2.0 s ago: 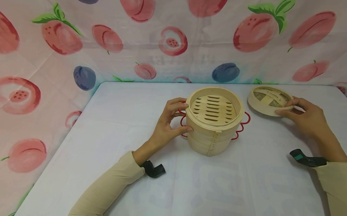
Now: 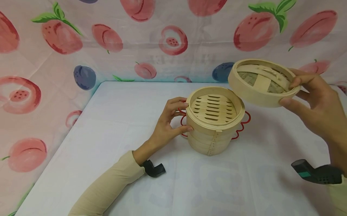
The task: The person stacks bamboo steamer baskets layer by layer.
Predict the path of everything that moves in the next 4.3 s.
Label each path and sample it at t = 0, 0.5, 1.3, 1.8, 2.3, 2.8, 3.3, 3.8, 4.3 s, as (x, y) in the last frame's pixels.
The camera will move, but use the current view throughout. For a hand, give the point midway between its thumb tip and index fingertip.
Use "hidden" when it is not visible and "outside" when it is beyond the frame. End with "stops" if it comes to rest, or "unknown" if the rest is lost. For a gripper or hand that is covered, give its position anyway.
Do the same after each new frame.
round bamboo steamer lid: (264, 81) (253, 85) (239, 88) (234, 89) (228, 92) (224, 96) (222, 97) (220, 99) (218, 99)
right hand: (283, 92) (273, 97) (258, 102) (253, 104) (248, 105) (244, 108) (243, 109) (241, 111) (239, 111)

